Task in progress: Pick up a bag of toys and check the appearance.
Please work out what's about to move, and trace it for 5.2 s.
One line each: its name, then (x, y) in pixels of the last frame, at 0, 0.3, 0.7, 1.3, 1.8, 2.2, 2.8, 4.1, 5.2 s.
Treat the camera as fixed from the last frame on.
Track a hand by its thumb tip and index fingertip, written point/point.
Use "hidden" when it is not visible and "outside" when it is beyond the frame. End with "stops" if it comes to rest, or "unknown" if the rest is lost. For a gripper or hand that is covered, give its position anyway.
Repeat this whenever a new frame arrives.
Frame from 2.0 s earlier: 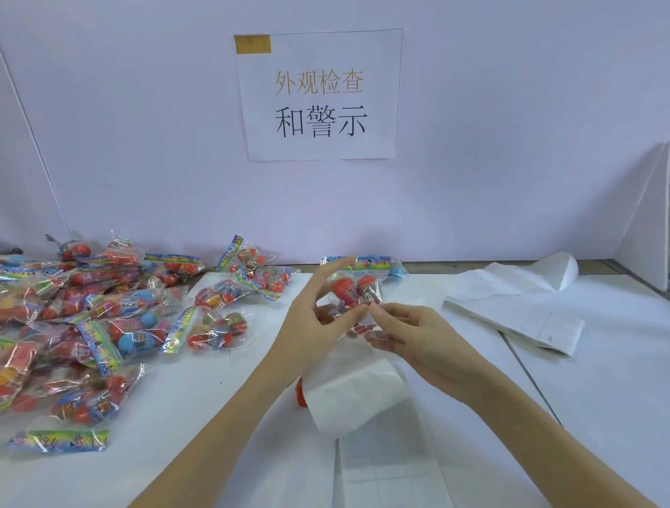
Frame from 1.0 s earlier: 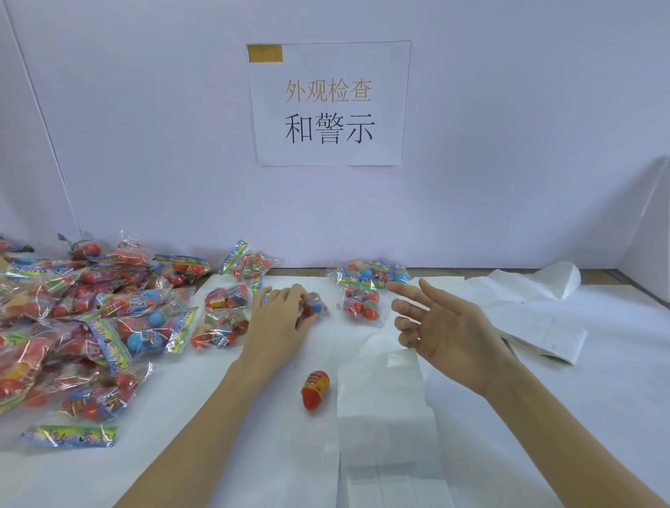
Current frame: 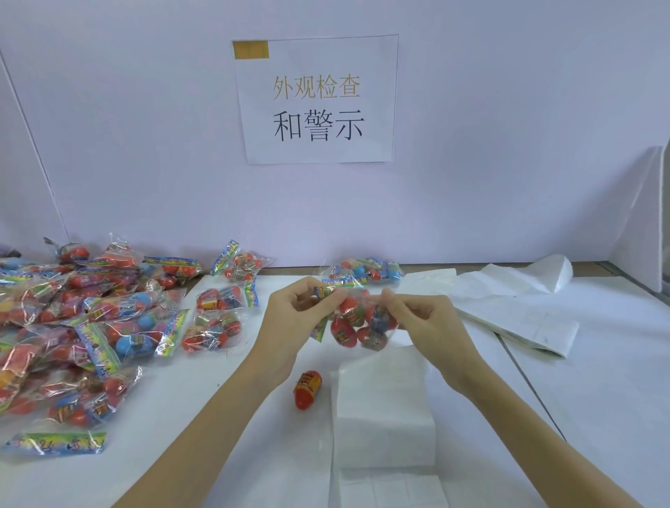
clear bag of toy eggs: (357, 318) (360, 316) (372, 327) (363, 313) (365, 318) (370, 321) (373, 303) (356, 304) (364, 305)
left hand: (344, 291)/(341, 298) (332, 286)/(339, 287) (352, 294)/(357, 292) (335, 294)/(339, 298) (341, 296)/(343, 302) (338, 298)/(344, 301) (332, 290)/(336, 297) (322, 284)/(324, 288) (339, 293)/(339, 291)
right hand: (386, 288)/(368, 300) (384, 291)/(368, 299) (372, 306)/(369, 298) (377, 297)/(365, 298) (386, 291)/(367, 303) (391, 285)/(374, 307) (395, 293)/(398, 320) (376, 302)/(372, 301) (392, 296)/(373, 313)

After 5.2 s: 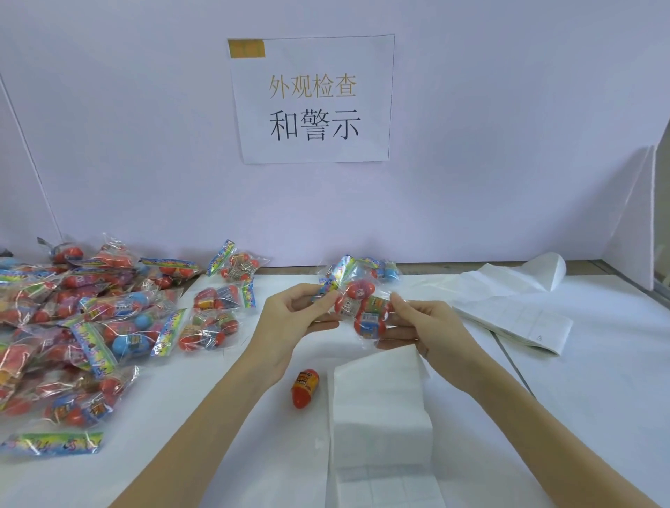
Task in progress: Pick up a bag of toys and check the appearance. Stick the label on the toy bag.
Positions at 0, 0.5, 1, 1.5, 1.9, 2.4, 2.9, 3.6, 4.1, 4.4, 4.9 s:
clear bag of toy eggs: (360, 304) (361, 297) (319, 290) (359, 308) (345, 292) (348, 294) (349, 291) (336, 280) (349, 285) (347, 290) (352, 284)
white label backing strip: (381, 417) (381, 417) (381, 417) (372, 376) (363, 351) (363, 349) (359, 347) (369, 393) stops
left hand: (335, 292)/(335, 290) (364, 310)/(330, 255) (314, 298)/(325, 282) (380, 353)/(377, 325) (353, 308)/(350, 317) (354, 305)/(354, 312) (349, 303)/(350, 315) (329, 295)/(333, 272) (353, 305)/(350, 273) (361, 312)/(345, 281) (363, 306)/(347, 275)
right hand: (388, 295)/(369, 311) (377, 312)/(372, 315) (361, 348)/(361, 320) (405, 308)/(408, 311) (377, 304)/(372, 288) (375, 308)/(383, 321) (378, 310)/(370, 300) (399, 288)/(395, 264) (375, 309)/(377, 284) (371, 311)/(372, 285) (364, 305)/(357, 309)

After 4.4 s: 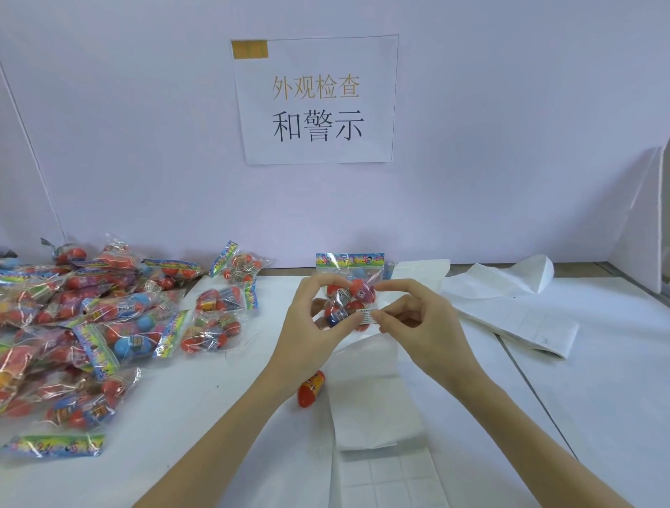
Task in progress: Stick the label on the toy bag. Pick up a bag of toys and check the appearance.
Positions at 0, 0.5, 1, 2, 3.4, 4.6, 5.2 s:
clear bag of toy eggs: (351, 292) (356, 286) (369, 288) hidden hidden hidden hidden
clear bag of toy eggs: (225, 299) (225, 299) (225, 299) (346, 284) (346, 314) (371, 324) (355, 312)
left hand: (365, 315)/(348, 283) (366, 308)/(350, 277) (339, 285)/(335, 258) (311, 278)/(326, 279) (314, 279)/(320, 294) (340, 292)/(346, 294) (325, 285)/(327, 292)
right hand: (374, 314)/(376, 287) (368, 308)/(361, 312) (393, 292)/(383, 307) (366, 308)/(361, 287) (368, 309)/(358, 315) (368, 322)/(371, 322) (372, 314)/(365, 334)

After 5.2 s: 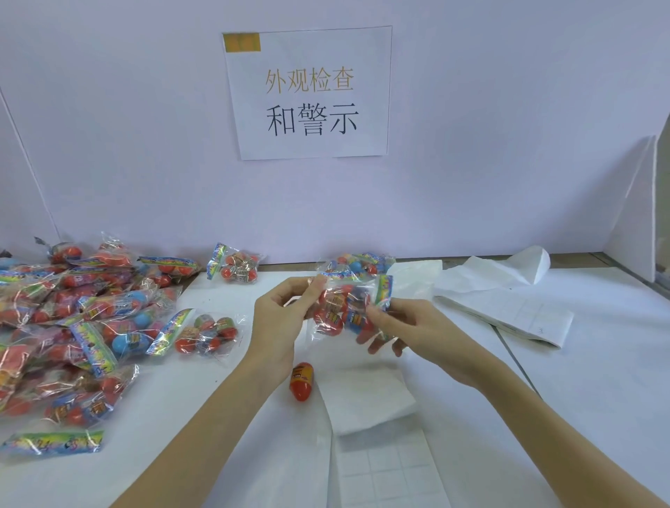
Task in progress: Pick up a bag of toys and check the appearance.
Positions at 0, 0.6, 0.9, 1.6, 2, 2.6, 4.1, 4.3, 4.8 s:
clear bag of toy eggs: (351, 305) (357, 276) (369, 284) (349, 314) (345, 298) (344, 286) (344, 281) (324, 271) (330, 277)
left hand: (321, 279)/(324, 286) (330, 285)/(331, 282) (340, 284)/(347, 289) (326, 282)/(334, 289) (309, 272)/(315, 275) (294, 260)/(321, 289) (353, 290)/(317, 254) (327, 277)/(286, 231) (321, 281)/(312, 233)
right hand: (369, 307)/(362, 326) (386, 279)/(375, 290) (373, 298)/(372, 301) (377, 294)/(370, 319) (376, 288)/(362, 309) (382, 304)/(369, 300) (377, 292)/(362, 292) (366, 323)/(362, 282) (359, 335)/(354, 296)

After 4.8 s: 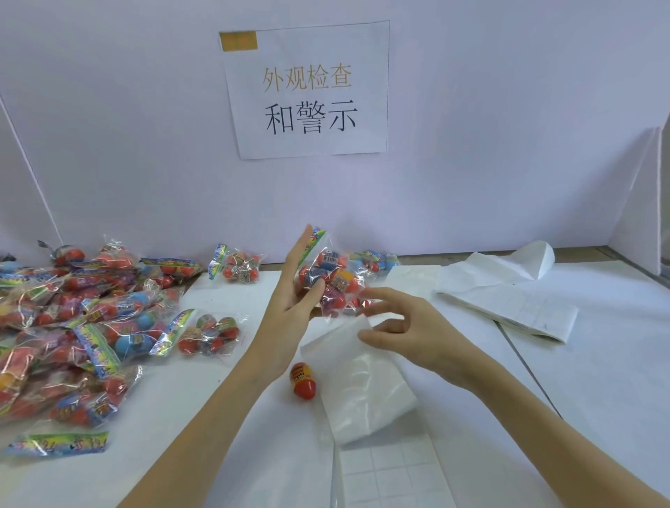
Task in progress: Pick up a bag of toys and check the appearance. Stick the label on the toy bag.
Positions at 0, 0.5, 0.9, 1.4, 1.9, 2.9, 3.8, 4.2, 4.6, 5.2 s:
clear bag of toy eggs: (331, 275) (351, 274) (336, 275) (336, 277) (337, 279) (345, 272) (351, 277) (368, 286) hidden hidden
clear bag of toy eggs: (201, 334) (201, 334) (201, 334) (201, 334) (201, 334) (201, 334) (201, 334) (201, 334) (194, 327) (353, 288)
white label backing strip: (365, 389) (378, 352) (363, 342) (359, 344) (360, 345) (368, 388) stops
left hand: (322, 279)/(312, 231) (380, 359)/(377, 313) (366, 310)/(358, 314) (338, 294)/(358, 310) (338, 293)/(353, 318) (343, 292)/(342, 250) (359, 300)/(345, 248) (326, 269)/(335, 247) (254, 324)/(235, 309) (327, 275)/(340, 271)
right hand: (361, 333)/(355, 294) (416, 313)/(404, 300) (383, 288)/(369, 276) (367, 315)/(348, 299) (367, 310)/(355, 303) (371, 293)/(387, 252) (369, 295)/(359, 299) (400, 273)/(389, 293) (441, 234)/(397, 239) (373, 286)/(362, 281)

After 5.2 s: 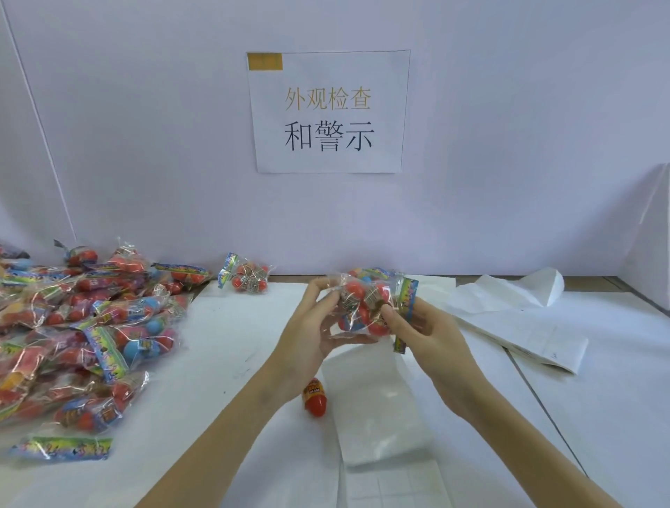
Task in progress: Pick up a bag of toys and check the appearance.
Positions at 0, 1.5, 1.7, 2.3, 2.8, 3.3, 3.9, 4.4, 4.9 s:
clear bag of toy eggs: (370, 308) (378, 302) (376, 309) (377, 286) (343, 299) (369, 316) (369, 326) (357, 311) (367, 298)
left hand: (340, 292)/(352, 288) (343, 306)/(339, 288) (340, 299)/(339, 304) (348, 305)/(346, 311) (364, 299)/(356, 290) (370, 305)/(365, 298) (343, 296)/(349, 306) (321, 286)/(328, 292) (357, 299)/(356, 294)
right hand: (385, 306)/(374, 300) (409, 306)/(396, 305) (408, 307)/(396, 304) (387, 320)/(387, 303) (370, 344)/(350, 334) (388, 309)/(382, 312) (389, 311)/(382, 324) (373, 336)/(366, 324) (386, 315)/(379, 311)

